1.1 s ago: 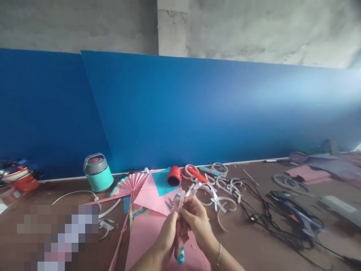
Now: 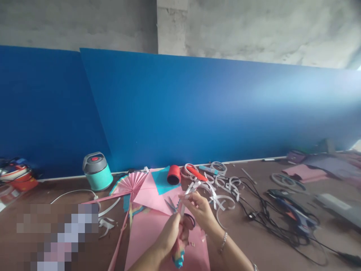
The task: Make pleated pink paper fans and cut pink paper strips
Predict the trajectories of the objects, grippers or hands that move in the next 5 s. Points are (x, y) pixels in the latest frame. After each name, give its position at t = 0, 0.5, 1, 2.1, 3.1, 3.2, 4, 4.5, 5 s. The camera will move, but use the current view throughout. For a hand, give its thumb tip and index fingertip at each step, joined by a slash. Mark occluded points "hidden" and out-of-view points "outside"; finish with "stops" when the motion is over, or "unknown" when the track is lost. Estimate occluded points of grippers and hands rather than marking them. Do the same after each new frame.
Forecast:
small pleated pink paper fan with teal and yellow edge: (180, 241) (181, 244) (181, 246) (183, 241) (176, 222) (176, 223) (151, 221) (149, 216) (159, 226)
short white adhesive tape strip: (182, 209) (184, 211) (185, 212) (188, 213) hidden hidden hidden hidden hidden
left hand: (182, 209)/(189, 227) (185, 213)/(191, 230) (187, 218)/(193, 234) (191, 226)/(195, 242) (185, 206)/(182, 214) (184, 206)/(181, 216) (179, 208)/(177, 211) (179, 206)/(178, 211) (159, 182)/(162, 195)
right hand: (183, 199)/(181, 201) (185, 201)/(181, 201) (185, 202)/(186, 208) (188, 201)/(188, 202) (188, 204)/(184, 204) (188, 205)/(184, 197) (187, 207)/(183, 211) (191, 195)/(191, 200) (186, 198)/(184, 198)

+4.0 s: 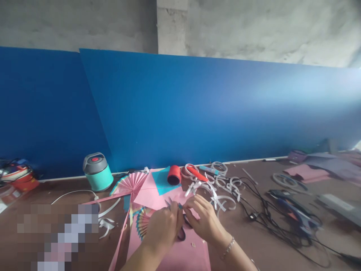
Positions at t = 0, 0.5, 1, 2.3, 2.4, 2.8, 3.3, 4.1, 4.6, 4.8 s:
small pleated pink paper fan with teal and yellow edge: (151, 221) (150, 216) (159, 227) (169, 222) (170, 223) (159, 237) (158, 236) (164, 215) (160, 214) (164, 214)
short white adhesive tape strip: hidden hidden hidden (163, 191) (164, 191) (170, 204) hidden hidden (155, 185) (159, 185)
left hand: (179, 209)/(178, 212) (179, 206)/(179, 211) (159, 182)/(162, 195) (160, 182)/(167, 189) (164, 187)/(167, 191) (176, 206)/(172, 207) (172, 203)/(168, 208) (176, 205)/(170, 198) (162, 189)/(161, 185) (164, 191)/(163, 186)
right hand: (188, 208)/(184, 212) (192, 196)/(191, 200) (186, 198)/(185, 198) (189, 215)/(184, 199) (189, 215)/(184, 199) (187, 202)/(182, 194) (191, 201)/(185, 194) (188, 203)/(183, 202) (178, 218)/(171, 199) (173, 218)/(163, 201)

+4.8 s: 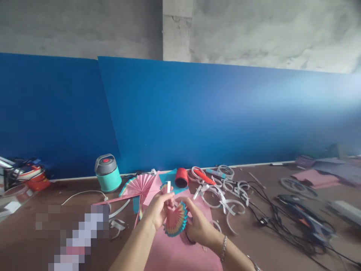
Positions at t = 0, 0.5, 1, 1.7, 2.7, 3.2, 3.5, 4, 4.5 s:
small pleated pink paper fan with teal and yellow edge: (175, 216) (177, 215) (187, 210) (184, 227) (184, 210) (186, 205) (186, 204) (186, 205) (182, 212)
short white adhesive tape strip: (169, 187) (169, 190) (175, 192) hidden hidden hidden hidden hidden (189, 196)
left hand: (174, 193)/(172, 189) (176, 193)/(177, 191) (183, 201)/(182, 205) (192, 207)/(190, 218) (184, 202)/(182, 206) (185, 206)/(184, 211) (183, 208)/(184, 213) (185, 208)/(185, 213) (185, 203)/(182, 204)
right hand: (184, 221)/(174, 204) (178, 214)/(174, 212) (185, 212)/(180, 208) (188, 200)/(189, 204) (190, 205)/(184, 206) (188, 203)/(185, 208) (188, 204)/(185, 210) (190, 206)/(187, 210) (194, 202)/(193, 204)

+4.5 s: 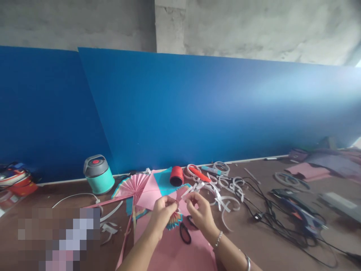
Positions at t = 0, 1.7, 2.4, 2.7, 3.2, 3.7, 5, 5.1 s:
small pleated pink paper fan with teal and yellow edge: (176, 212) (188, 199) (187, 198) (188, 197) (187, 198) (179, 192) (182, 204) (182, 205)
short white adhesive tape strip: (183, 195) (177, 187) hidden hidden hidden hidden hidden hidden
left hand: (179, 202)/(177, 204) (179, 197)/(180, 197) (182, 200)/(180, 204) (182, 199)/(180, 203) (182, 197)/(183, 193) (171, 193)/(173, 187) (175, 200)/(181, 194) (175, 201)/(181, 196)

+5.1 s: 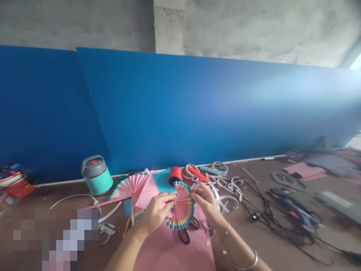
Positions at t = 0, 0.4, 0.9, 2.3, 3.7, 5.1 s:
small pleated pink paper fan with teal and yellow edge: (181, 205) (176, 205) (175, 201) (174, 199) (178, 201) (180, 202)
left hand: (174, 202)/(179, 196) (172, 199)/(175, 193) (170, 196)/(169, 194) (170, 195)/(168, 192) (179, 201)/(179, 194) (180, 202)/(181, 195)
right hand: (192, 193)/(194, 193) (189, 194)/(191, 195) (188, 198)/(185, 199) stops

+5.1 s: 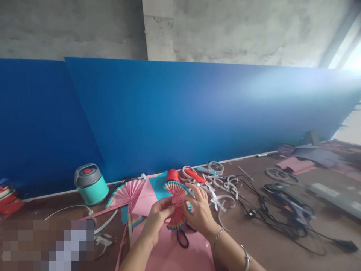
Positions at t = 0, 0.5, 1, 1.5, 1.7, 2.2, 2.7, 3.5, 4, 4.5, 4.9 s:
small pleated pink paper fan with teal and yellow edge: (177, 205) (176, 208) (177, 208) (176, 208) (175, 206) (176, 207) (173, 206) (171, 205) (170, 203) (169, 204) (175, 209)
left hand: (177, 205)/(178, 198) (177, 203)/(178, 202) (178, 203)/(179, 203) (179, 204)/(180, 203) (174, 201)/(175, 200) (176, 202)/(177, 201) (172, 200)/(172, 200) (170, 200)/(170, 199) (168, 198)/(167, 197) (168, 198)/(167, 198) (176, 202)/(175, 203)
right hand: (187, 202)/(183, 202) (182, 205)/(179, 206) (182, 205)/(178, 208) (181, 206)/(177, 210) (186, 201)/(180, 198) (183, 203)/(179, 206) (184, 202)/(181, 201) (185, 201)/(182, 203) (186, 199)/(183, 201) (185, 200)/(181, 196) (181, 205)/(178, 208)

